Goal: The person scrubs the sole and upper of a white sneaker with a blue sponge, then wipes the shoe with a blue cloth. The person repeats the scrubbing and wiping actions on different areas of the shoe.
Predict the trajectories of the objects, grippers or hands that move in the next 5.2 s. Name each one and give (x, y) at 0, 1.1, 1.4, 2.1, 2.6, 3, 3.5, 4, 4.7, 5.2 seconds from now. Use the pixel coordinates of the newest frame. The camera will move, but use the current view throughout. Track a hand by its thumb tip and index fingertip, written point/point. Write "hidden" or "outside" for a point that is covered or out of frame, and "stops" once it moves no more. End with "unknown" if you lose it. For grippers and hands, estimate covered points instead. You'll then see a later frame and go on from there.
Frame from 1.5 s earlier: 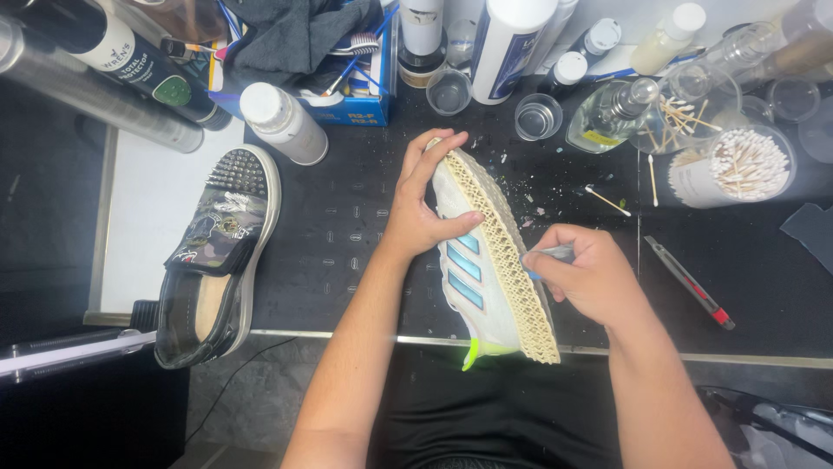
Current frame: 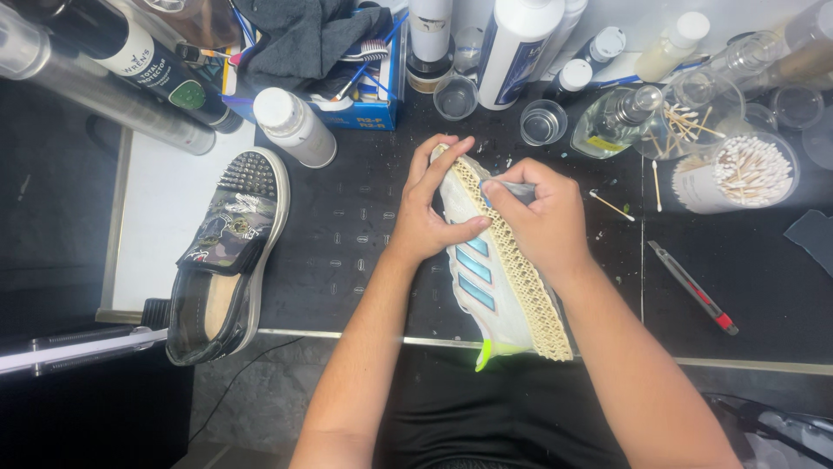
white sneaker with lattice sole: (501, 267) (498, 231) (441, 213) (429, 236) (428, 234) (429, 234) (431, 233) (431, 233) (439, 227) (440, 228)
small worn blue-gray sanding piece: (510, 191) (598, 225) (618, 237) (545, 215) (528, 238) (510, 231) (536, 234) (574, 191) (556, 210) (573, 229)
left hand: (487, 226)/(467, 145) (533, 240)/(449, 144) (455, 262)/(487, 151) (481, 243)/(511, 160) (478, 235)/(508, 160) (479, 240)/(507, 163) (483, 241)/(510, 164) (478, 246)/(510, 166) (475, 249)/(526, 179) (474, 253)/(525, 181)
right hand: (488, 191)/(493, 196) (589, 234)/(614, 220) (618, 236)/(619, 236) (545, 230)/(548, 221) (514, 242)/(505, 228) (520, 239)/(510, 229) (527, 236)/(513, 223) (558, 198)/(548, 186) (550, 223)/(555, 204) (550, 231)/(550, 204)

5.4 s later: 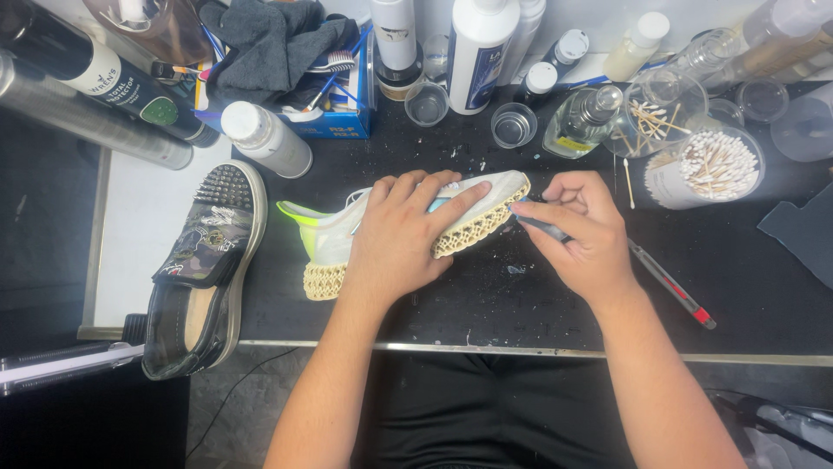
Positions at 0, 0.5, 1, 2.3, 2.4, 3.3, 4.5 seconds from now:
small worn blue-gray sanding piece: (541, 225) (542, 232) (551, 221) (539, 227) (532, 231) (596, 254) (605, 250)
left hand: (445, 257)/(487, 182) (447, 255)/(490, 183) (446, 257)/(488, 184) (444, 256)/(488, 185) (446, 254)/(491, 184) (447, 260)/(478, 177) (350, 248)/(330, 228)
right hand: (524, 227)/(520, 205) (525, 219)/(525, 204) (532, 207)/(529, 200) (530, 215)/(518, 207) (525, 217)/(515, 212) (607, 252)/(581, 236) (594, 254)/(606, 236)

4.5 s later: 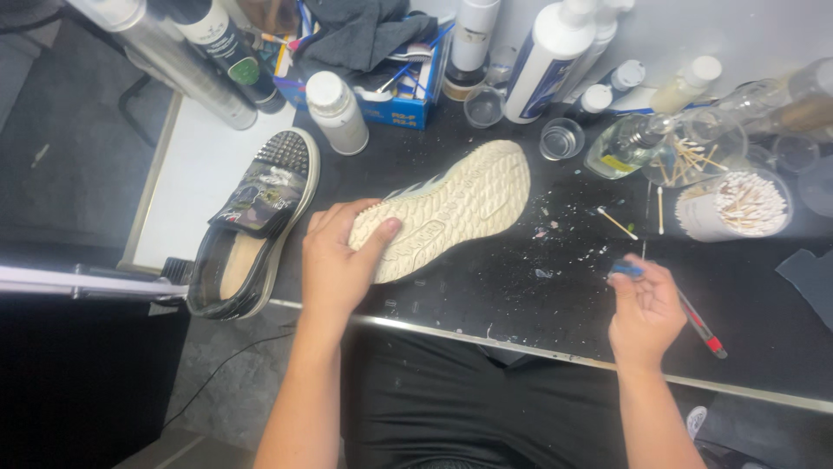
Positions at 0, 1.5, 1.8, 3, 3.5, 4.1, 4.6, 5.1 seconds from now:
white sneaker with lattice sole: (442, 211) (490, 264) (463, 257) (427, 204) stops
small worn blue-gray sanding piece: (627, 270) (689, 229) hidden hidden hidden hidden hidden hidden
large blue-gray sanding sheet: (810, 280) (810, 280) (810, 280) (806, 280) (743, 308) (633, 315) (558, 266) (528, 307)
red and gray utility knife: (698, 323) (698, 323) (698, 323) outside (808, 343) (649, 316) (752, 292) (755, 304)
left hand: (394, 226)/(377, 206) (432, 247)/(393, 203) (419, 280)/(405, 277) (465, 221)/(472, 196) (514, 268)/(529, 253) (641, 328)/(645, 266) (560, 274)/(547, 252) (532, 287)/(532, 262)
right hand: (616, 272)/(630, 257) (675, 227)/(711, 220) (728, 163)/outside (792, 319)/outside (753, 352)/(794, 332) (653, 341)/(658, 308) (724, 292)/(745, 273) (542, 280)/(542, 270)

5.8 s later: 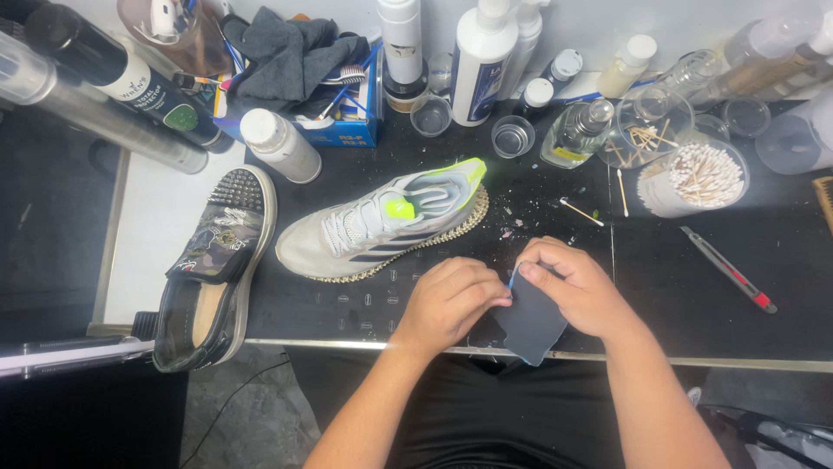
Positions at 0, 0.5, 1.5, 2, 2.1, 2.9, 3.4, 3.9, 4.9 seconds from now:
white sneaker with lattice sole: (383, 225) (383, 225) (383, 225) (383, 225) (383, 225) (383, 225) (383, 225) (383, 225) (435, 229)
large blue-gray sanding sheet: (531, 317) (526, 270) (554, 268) (554, 280) (556, 280) (776, 199) (755, 214) stops
small fresh blue-gray sanding piece: hidden hidden hidden (506, 257) (503, 255) (512, 244) (509, 258) (501, 274) (528, 251)
left hand: (508, 302)/(504, 287) (495, 275)/(490, 254) (532, 278)/(533, 261) (529, 262)/(527, 262) (523, 256)/(521, 255) (511, 252)/(509, 224) (506, 281)/(499, 244) (500, 288)/(497, 269) (429, 222)/(406, 195)
right hand: (522, 270)/(522, 277) (530, 274)/(529, 249) (535, 286)/(540, 272) (526, 294)/(528, 268) (529, 293)/(534, 267) (790, 234)/outside (518, 279)/(525, 236) (513, 276)/(516, 268) (532, 253)/(529, 245)

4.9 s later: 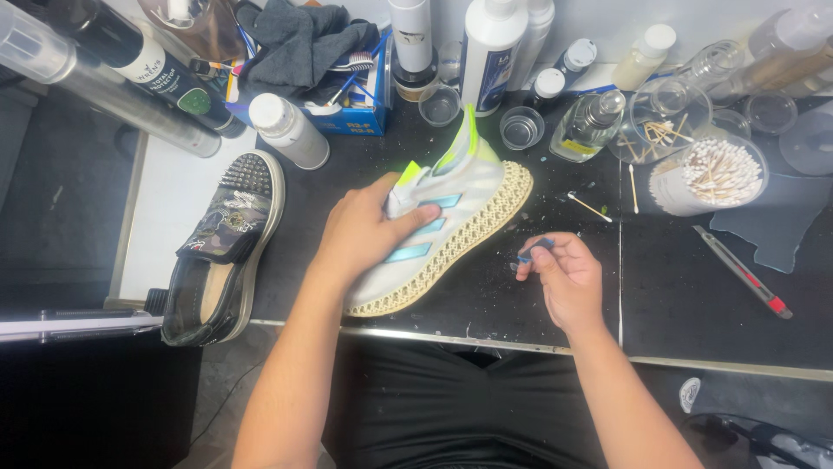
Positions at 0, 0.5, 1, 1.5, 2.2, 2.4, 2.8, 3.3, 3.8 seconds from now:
white sneaker with lattice sole: (440, 224) (440, 216) (445, 238) (448, 235) (446, 236) (442, 238) (448, 244) (452, 240) (450, 233)
small fresh blue-gray sanding piece: (535, 250) (535, 247) (540, 223) (538, 234) (522, 246) (520, 247) (512, 250) (525, 235) (494, 260)
left hand: (433, 216)/(412, 189) (448, 246)/(448, 179) (433, 280)/(478, 203) (443, 283)/(485, 200) (443, 282)/(482, 199) (441, 283)/(478, 200) (449, 284)/(493, 192) (455, 281)/(494, 191) (451, 279)/(487, 190)
right hand: (539, 252)/(536, 244) (541, 246)/(539, 245) (549, 215)/(540, 218) (540, 227)/(525, 236) (517, 243)/(504, 259) (512, 244)/(501, 257) (510, 248)/(500, 262) (518, 239)/(510, 259) (504, 245)/(497, 257)

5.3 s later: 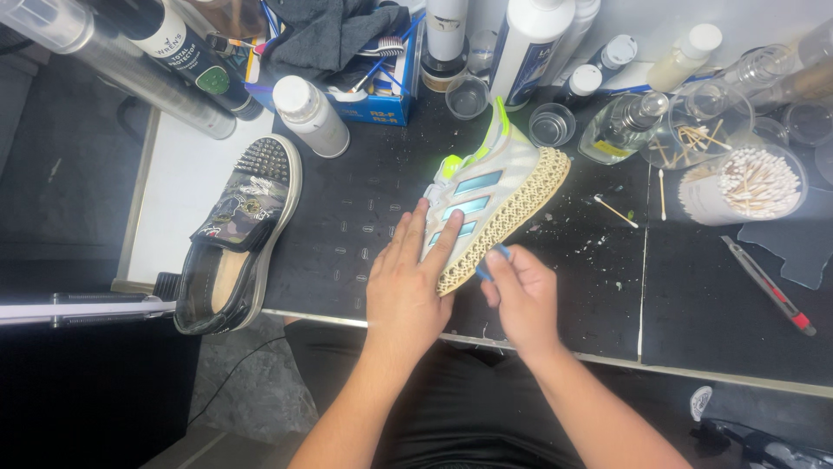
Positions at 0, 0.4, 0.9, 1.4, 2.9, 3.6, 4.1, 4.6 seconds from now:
white sneaker with lattice sole: (484, 206) (485, 205) (485, 203) (484, 200) (471, 196) (467, 194) (484, 214) (498, 227)
small fresh blue-gray sanding piece: (492, 262) (479, 278) (535, 224) (523, 231) (495, 257) (462, 293) (551, 273) (589, 285)
left hand: (442, 286)/(459, 211) (447, 280)/(460, 210) (442, 289)/(459, 211) (442, 288)/(458, 211) (427, 305)/(440, 232) (443, 301)/(436, 245) (517, 354)/(508, 302) (537, 310)/(569, 247)
right hand: (492, 257)/(482, 271) (483, 265)/(472, 278) (531, 221)/(525, 228) (515, 231)/(508, 239) (485, 259)/(480, 268) (454, 296)/(454, 296) (542, 282)/(545, 267) (584, 295)/(584, 276)

